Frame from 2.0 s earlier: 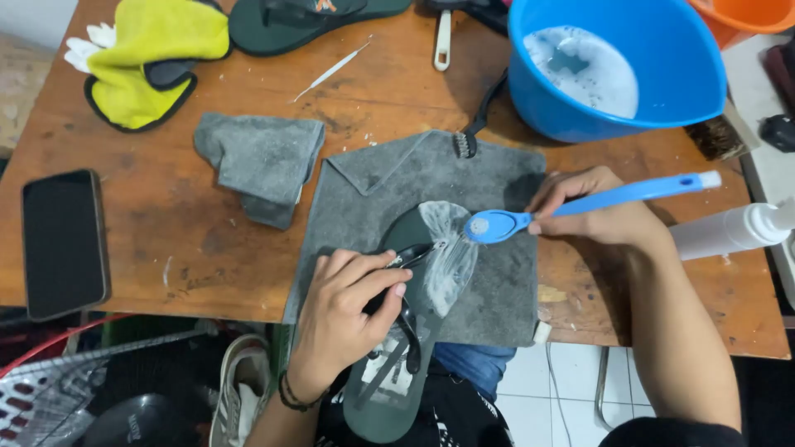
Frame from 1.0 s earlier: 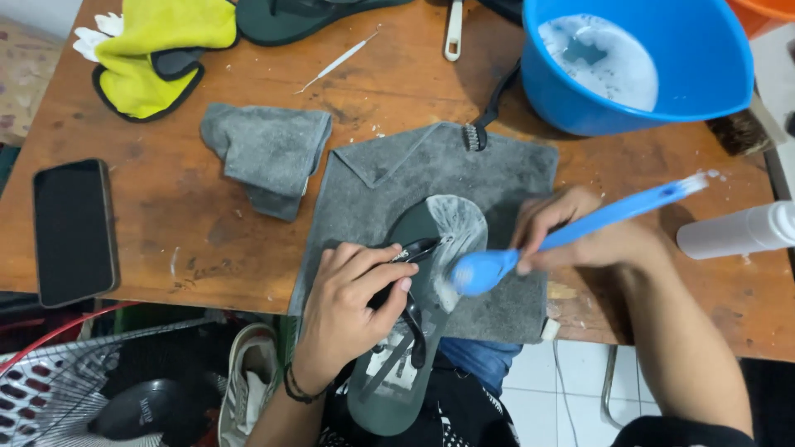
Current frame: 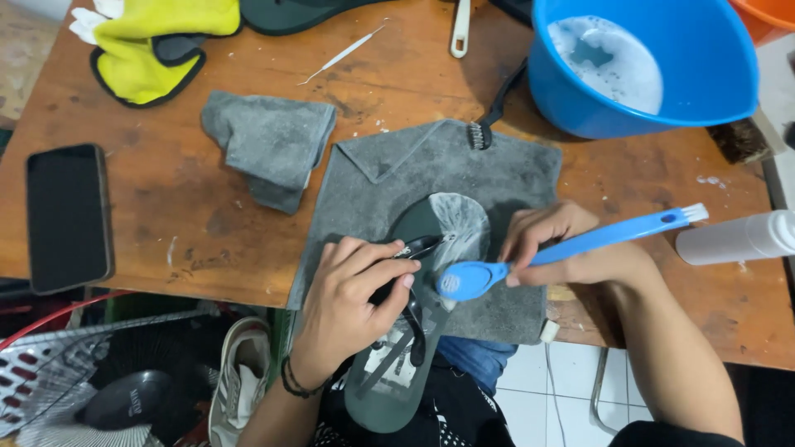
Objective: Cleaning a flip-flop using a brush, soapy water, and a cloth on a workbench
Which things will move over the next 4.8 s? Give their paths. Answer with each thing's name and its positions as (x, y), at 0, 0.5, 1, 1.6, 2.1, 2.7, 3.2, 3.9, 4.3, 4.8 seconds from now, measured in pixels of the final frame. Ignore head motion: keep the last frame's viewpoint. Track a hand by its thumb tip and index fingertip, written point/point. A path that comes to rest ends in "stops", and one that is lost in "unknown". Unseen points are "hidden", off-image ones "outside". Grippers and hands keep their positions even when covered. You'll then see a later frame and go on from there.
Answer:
blue long-handled brush: (571, 247) (589, 221) (597, 230) (589, 242) (602, 228) (586, 245) (582, 241) (577, 259) (581, 257) (613, 214)
right hand: (508, 286)/(516, 279) (527, 262)/(525, 251) (532, 266)/(531, 259) (522, 286)/(528, 278) (534, 269)/(537, 262) (521, 286)/(530, 279) (523, 285)/(530, 275) (510, 298)/(527, 289) (513, 298)/(529, 290) (545, 251)/(549, 243)

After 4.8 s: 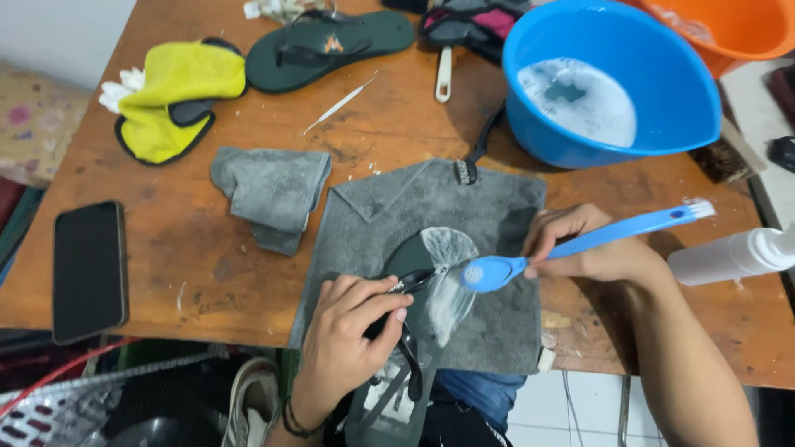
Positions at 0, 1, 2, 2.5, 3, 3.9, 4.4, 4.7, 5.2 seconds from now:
blue long-handled brush: (586, 241) (561, 267) (561, 267) (585, 258) (553, 273) (579, 265) (589, 245) (591, 250) (561, 253)
right hand: (526, 279)/(530, 271) (504, 310)/(509, 300) (500, 305)/(513, 300) (520, 281)/(531, 282) (493, 309)/(507, 303) (509, 294)/(532, 289) (524, 274)/(541, 271) (523, 282)/(538, 277) (487, 260)/(508, 266)

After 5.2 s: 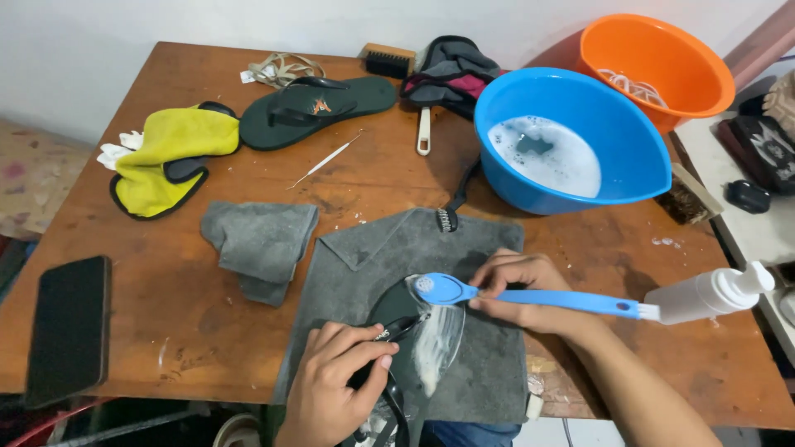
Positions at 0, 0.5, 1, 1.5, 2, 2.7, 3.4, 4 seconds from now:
blue long-handled brush: (537, 297) (553, 300) (542, 291) (568, 300) (554, 289) (549, 302) (548, 294) (552, 303)
dark green flip-flop with taped label: (400, 379) (400, 377) (400, 380) (401, 379) (400, 386) (398, 394) stops
right hand: (468, 305)/(488, 310) (482, 318)/(515, 317) (472, 298)/(498, 301) (490, 316)/(528, 313) (484, 299)/(512, 304) (477, 307)/(500, 312) (480, 304)/(503, 308) (493, 338)/(511, 336)

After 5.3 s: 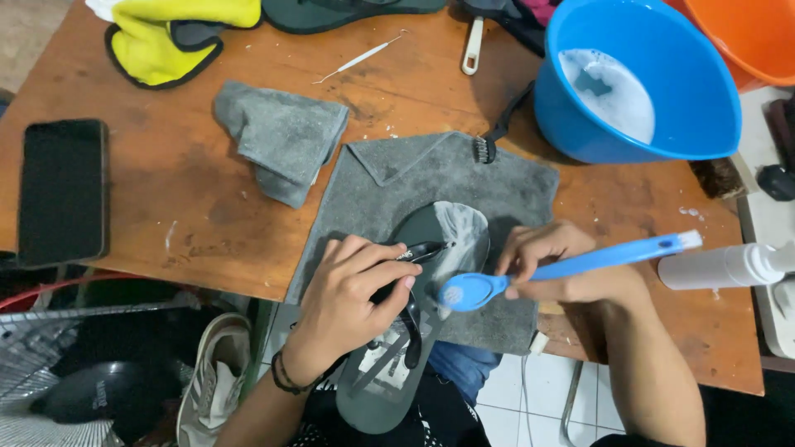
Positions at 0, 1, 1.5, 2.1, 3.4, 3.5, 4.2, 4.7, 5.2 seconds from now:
blue long-handled brush: (569, 267) (716, 316) (753, 302) (630, 121) (598, 89) stops
dark green flip-flop with taped label: (412, 315) (405, 319) (408, 317) (408, 315) (394, 314) (399, 315) (397, 315) (402, 316) (405, 319)
small gray wiping cloth: (282, 137) (282, 137) (282, 137) (282, 137) (513, 249) (451, 305) (480, 268) (484, 247) (450, 229)
left hand: (407, 276)/(417, 270) (404, 281)/(411, 274) (406, 281)/(416, 271) (407, 281)/(418, 272) (397, 273)/(404, 270) (400, 271)/(405, 267) (399, 276)/(398, 279) stops
right hand: (505, 299)/(525, 292) (664, 260)/(677, 277) (738, 272)/(763, 277) (663, 124)/(635, 110) (505, 296)/(498, 241) (509, 344)/(444, 310) (508, 302)/(477, 269) (504, 282)/(479, 247) (451, 248)/(424, 225)

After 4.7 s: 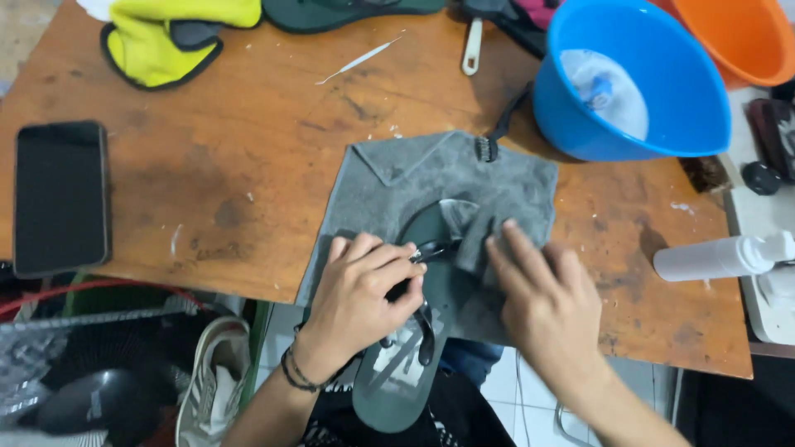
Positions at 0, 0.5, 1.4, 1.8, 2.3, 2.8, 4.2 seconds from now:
small gray wiping cloth: (493, 245) (458, 228) (580, 273) (507, 275) (493, 292) (483, 306) (498, 259)
left hand: (419, 275)/(419, 276) (421, 276)/(418, 279) (422, 277)/(421, 277) (421, 276)/(422, 275) (421, 276)/(426, 276) (430, 286)/(443, 269) (401, 266)/(408, 256)
right hand: (516, 279)/(492, 245) (462, 246)/(435, 223) (617, 260)/(606, 244) (558, 280)/(530, 251) (491, 316)/(442, 266) (484, 321)/(447, 297) (528, 275)/(481, 241)

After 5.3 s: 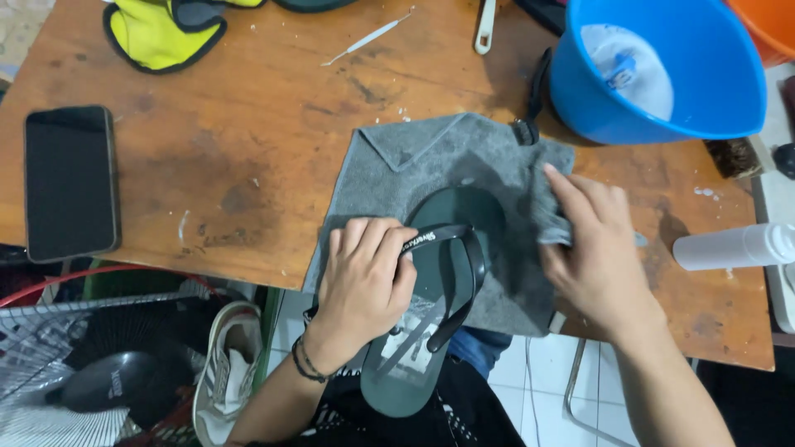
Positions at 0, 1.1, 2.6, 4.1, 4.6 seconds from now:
dark green flip-flop with taped label: (432, 299) (432, 299) (433, 299) (428, 238) (422, 239)
small gray wiping cloth: (555, 201) (519, 209) (644, 261) (611, 244) (599, 248)
left hand: (406, 251)/(415, 237) (406, 255)/(411, 231) (404, 254)/(402, 247) (459, 217)/(468, 203) (377, 222)/(401, 207)
right hand: (559, 237)/(549, 174) (556, 250)/(489, 182) (707, 260)/(722, 223) (605, 270)/(632, 250) (740, 260)/(753, 232)

